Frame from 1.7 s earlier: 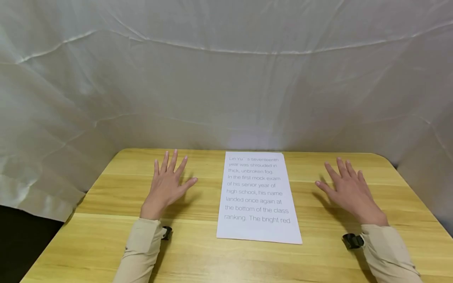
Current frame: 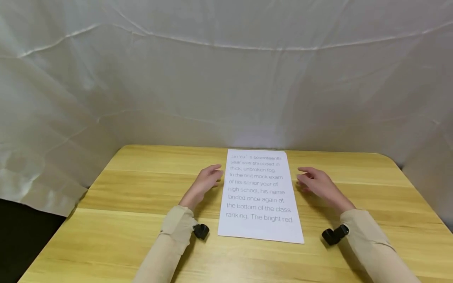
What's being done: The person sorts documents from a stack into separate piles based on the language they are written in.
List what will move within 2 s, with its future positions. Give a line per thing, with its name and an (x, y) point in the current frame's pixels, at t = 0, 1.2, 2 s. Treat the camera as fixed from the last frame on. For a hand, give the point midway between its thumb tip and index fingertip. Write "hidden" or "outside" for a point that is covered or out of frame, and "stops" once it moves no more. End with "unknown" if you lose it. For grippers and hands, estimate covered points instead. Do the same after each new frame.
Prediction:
left hand: (224, 168) (231, 177) (232, 180)
right hand: (299, 171) (291, 176) (288, 176)

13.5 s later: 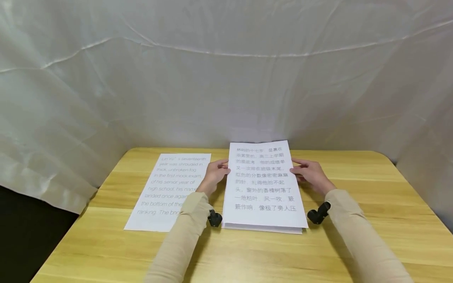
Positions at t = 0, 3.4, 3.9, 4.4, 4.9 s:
white sheet with Chinese text: (262, 182) (345, 194) stops
left hand: (231, 165) (308, 171) (307, 172) (292, 165) (259, 161)

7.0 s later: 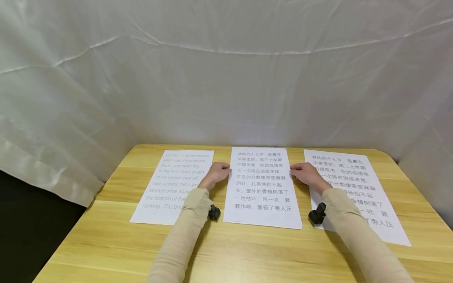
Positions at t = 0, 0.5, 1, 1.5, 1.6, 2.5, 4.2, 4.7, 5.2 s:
white sheet with Chinese text: (260, 184) (261, 183) (263, 182) (261, 178) (261, 178) (282, 181) (344, 191) (352, 196) (344, 192)
left hand: (232, 168) (234, 165) (234, 164) (231, 165) (231, 165) (249, 167) (306, 172) (314, 174) (307, 171)
right hand: (292, 169) (291, 168) (291, 166) (292, 165) (292, 165) (311, 166) (377, 179) (383, 182) (374, 176)

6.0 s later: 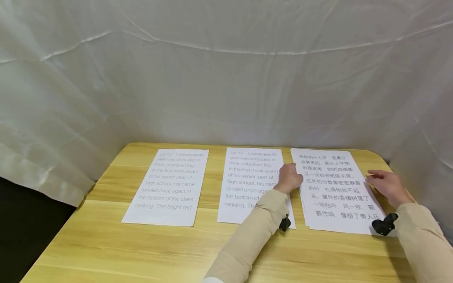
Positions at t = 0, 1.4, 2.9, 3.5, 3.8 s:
left hand: (299, 171) (229, 165) (227, 171) (229, 170) (230, 168)
right hand: (369, 175) (303, 170) (287, 173) stops

